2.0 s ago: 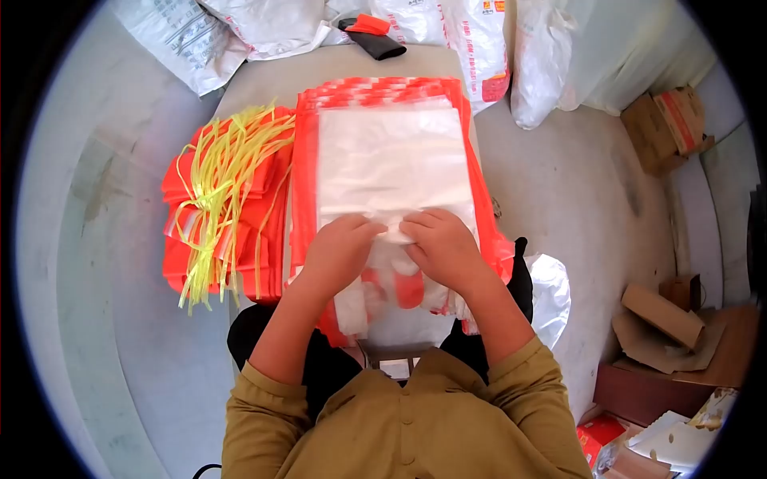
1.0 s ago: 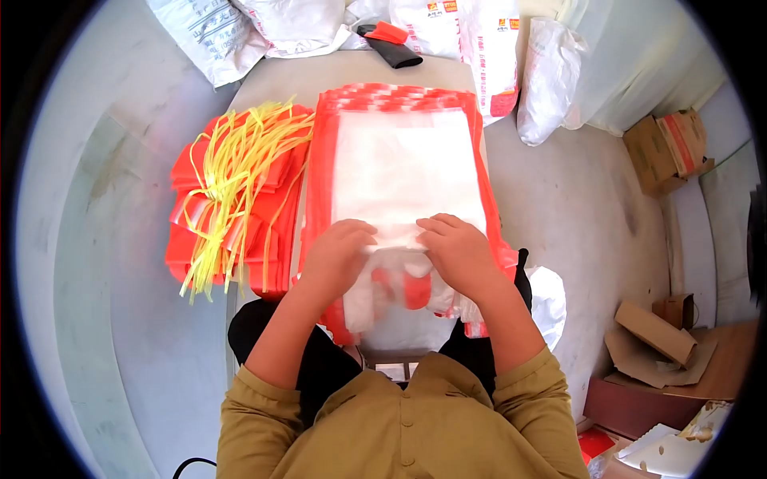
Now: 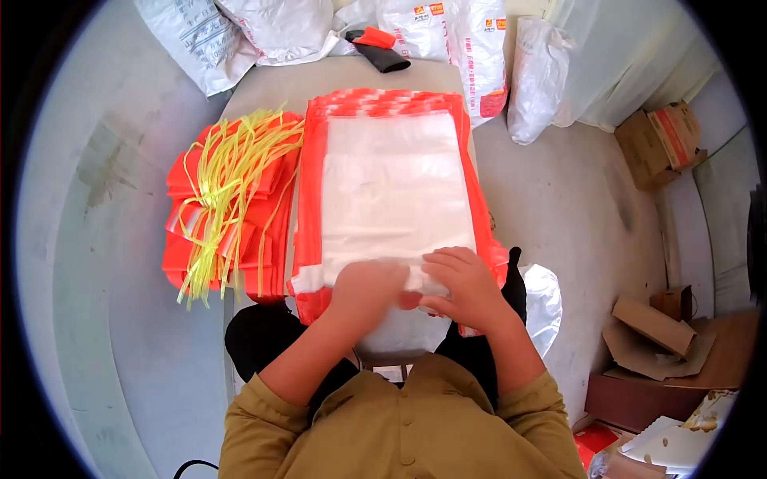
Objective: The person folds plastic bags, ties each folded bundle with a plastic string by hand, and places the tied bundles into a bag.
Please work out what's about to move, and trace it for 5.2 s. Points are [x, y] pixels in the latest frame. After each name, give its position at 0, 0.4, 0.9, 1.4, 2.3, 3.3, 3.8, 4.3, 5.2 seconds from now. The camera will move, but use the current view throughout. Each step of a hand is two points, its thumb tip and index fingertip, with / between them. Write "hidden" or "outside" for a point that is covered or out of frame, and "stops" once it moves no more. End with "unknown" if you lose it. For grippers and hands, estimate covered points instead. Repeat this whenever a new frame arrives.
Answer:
bundle of white plastic bags: [398, 218] [408, 274] [493, 311] [373, 219] [391, 216] [393, 217] [404, 218] stops
left hand: [388, 289]/[402, 269] [377, 340]/[393, 326] [415, 368]/[422, 351] [351, 277]/[348, 263] [314, 276]/[341, 269] [309, 257]/[301, 233] [340, 264]/[333, 241] [338, 252]/[328, 225] [320, 251]/[338, 241]
right hand: [434, 280]/[426, 263] [473, 272]/[463, 259] [566, 284]/[563, 268] [402, 257]/[393, 237] [439, 274]/[434, 259] [444, 264]/[453, 239] [463, 259]/[468, 233] [461, 237]/[465, 211] [464, 220]/[470, 200]

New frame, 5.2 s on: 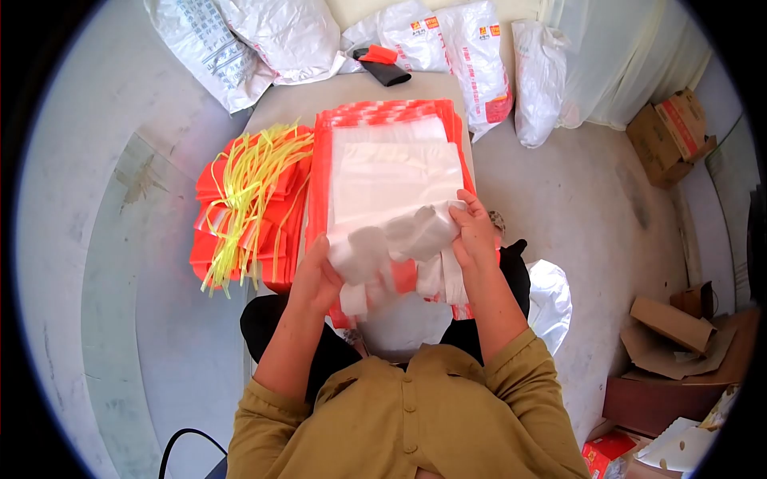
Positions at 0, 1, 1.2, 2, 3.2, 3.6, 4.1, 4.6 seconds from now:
left hand: [321, 235]/[338, 228] [341, 300]/[342, 276] [340, 306]/[339, 281] [372, 267]/[373, 234] [378, 279]/[393, 260] [383, 275]/[382, 262] [381, 277]/[387, 262] [379, 277]/[388, 257]
right hand: [449, 208]/[456, 191] [452, 312]/[442, 298] [446, 290]/[432, 283] [404, 252]/[396, 241] [414, 283]/[405, 265] [405, 277]/[407, 266] [407, 262]/[411, 258] [410, 275]/[405, 258]

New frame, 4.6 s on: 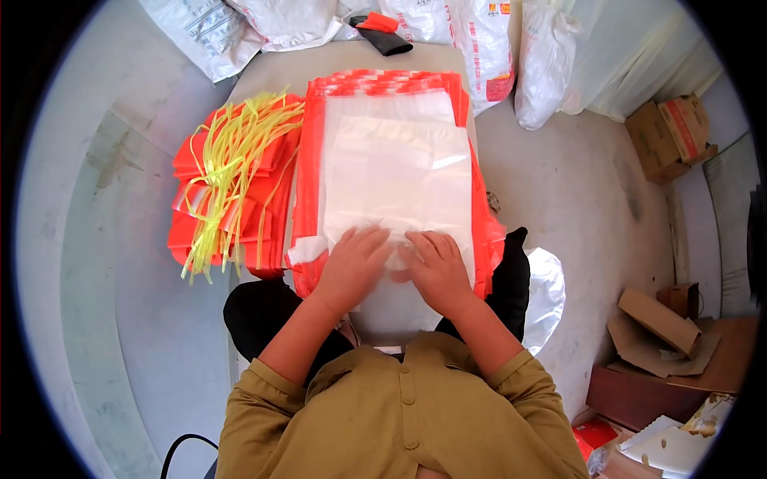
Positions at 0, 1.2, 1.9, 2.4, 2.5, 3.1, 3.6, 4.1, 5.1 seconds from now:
bundle of white plastic bags: [399, 192] [398, 172] [396, 165] [405, 170] [403, 181] [409, 189] [408, 188] [415, 180] [419, 192]
left hand: [376, 266]/[387, 245] [347, 195]/[343, 191] [352, 192]/[340, 168] [355, 214]/[368, 199] [357, 227]/[365, 214] [346, 188]/[345, 187] [345, 179]/[336, 177] [375, 195]/[374, 164] [404, 230]/[403, 179]
right hand: [412, 266]/[407, 248] [420, 179]/[424, 179] [436, 208]/[424, 187] [446, 213]/[435, 202] [453, 219]/[449, 213] [477, 195]/[478, 170] [469, 184]/[475, 166] [437, 200]/[438, 171] [451, 193]/[464, 167]

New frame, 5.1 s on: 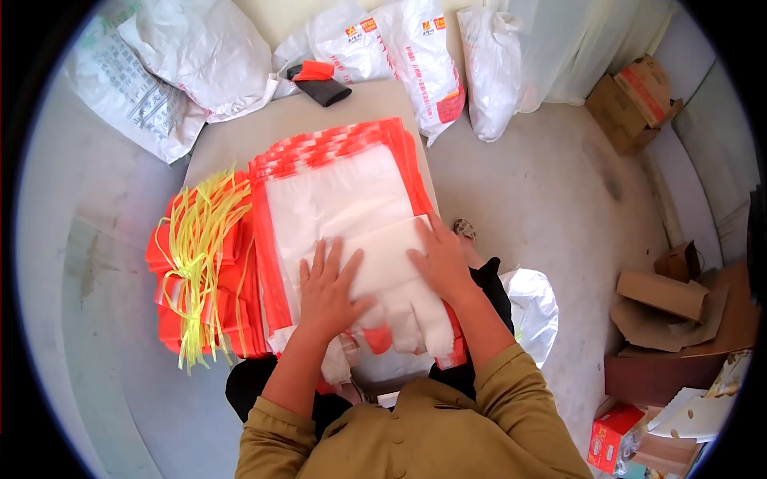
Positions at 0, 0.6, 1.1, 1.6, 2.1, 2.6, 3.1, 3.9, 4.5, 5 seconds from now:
bundle of white plastic bags: [378, 261] [373, 254] [384, 248] [391, 283] [395, 279] [400, 275] [391, 285] [404, 269] stops
yellow plastic string: hidden hidden hidden hidden [230, 316] [236, 292] [287, 300] [334, 281] [435, 274] [367, 282]
left hand: [370, 302]/[358, 253] [361, 302]/[360, 266] [348, 290]/[347, 263] [396, 325]/[398, 302] [388, 371]/[385, 362] [258, 338]/[250, 333] [351, 328]/[377, 338] [390, 301]/[381, 287] [374, 315]/[353, 280] [335, 287]/[335, 277]
right hand: [410, 253]/[419, 222] [428, 252]/[443, 219] [471, 248]/[464, 217] [413, 296]/[421, 265] [405, 312]/[407, 264] [405, 310]/[412, 262] [404, 297]/[377, 304] [434, 277]/[428, 267] [459, 280]/[460, 264] [445, 276]/[444, 265]

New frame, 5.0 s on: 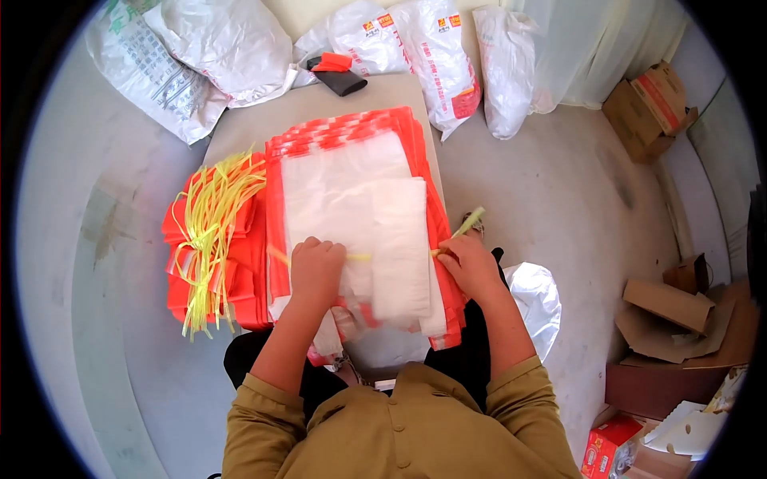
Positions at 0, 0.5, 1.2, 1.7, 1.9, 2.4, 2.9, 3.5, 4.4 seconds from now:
yellow plastic string: [367, 256] [435, 242] [393, 208] [401, 230] [401, 234] [398, 238] [393, 242] [403, 232] [404, 227]
left hand: [337, 260]/[337, 250] [368, 254]/[377, 250] [399, 257]/[407, 244] [397, 238]/[397, 234] [397, 244]/[398, 239] [383, 238]/[383, 236] [381, 244]/[374, 248] [400, 259]/[407, 251] [396, 246]/[393, 245]
right hand: [443, 255]/[443, 246] [486, 238]/[485, 233] [403, 221]/[385, 223] [414, 246]/[405, 229] [415, 242]/[410, 231] [414, 239]/[412, 226] [405, 239]/[417, 244] [402, 246]/[410, 248] [409, 251]/[402, 237]

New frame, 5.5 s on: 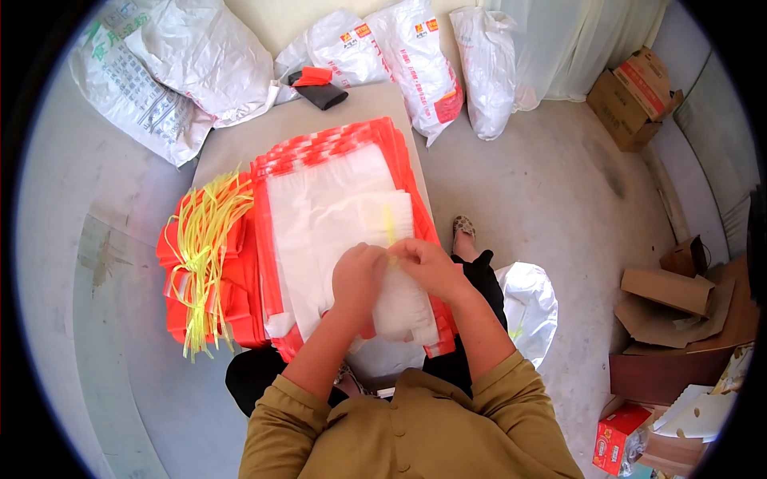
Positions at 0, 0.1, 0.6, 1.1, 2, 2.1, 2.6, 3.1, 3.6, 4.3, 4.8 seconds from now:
bundle of white plastic bags: [394, 266] [394, 266] [394, 266] [384, 272] [390, 342] [394, 344] [410, 342] [480, 338] [504, 337] [489, 327] [480, 324]
yellow plastic string: [392, 256] [393, 257] [389, 258] [379, 263] [396, 344] [401, 353] [418, 364] [491, 354] [507, 330] [485, 335] [479, 330]
left hand: [384, 259]/[382, 258] [384, 259]/[382, 258] [369, 251]/[366, 249] [362, 285]/[362, 268] [374, 335]/[379, 322] [379, 342]/[385, 326] [394, 351]/[399, 331] [417, 330]/[427, 303] [391, 376]/[394, 367] [359, 383]/[354, 374] [346, 386]/[344, 379]
right hand: [396, 265]/[388, 254] [402, 268]/[392, 258] [407, 271]/[405, 266] [396, 275]/[397, 247] [409, 361]/[419, 316] [416, 342]/[431, 300] [451, 338]/[448, 316] [494, 364]/[495, 342] [494, 368]/[500, 361] [479, 354]/[487, 349] [468, 353]/[478, 344]

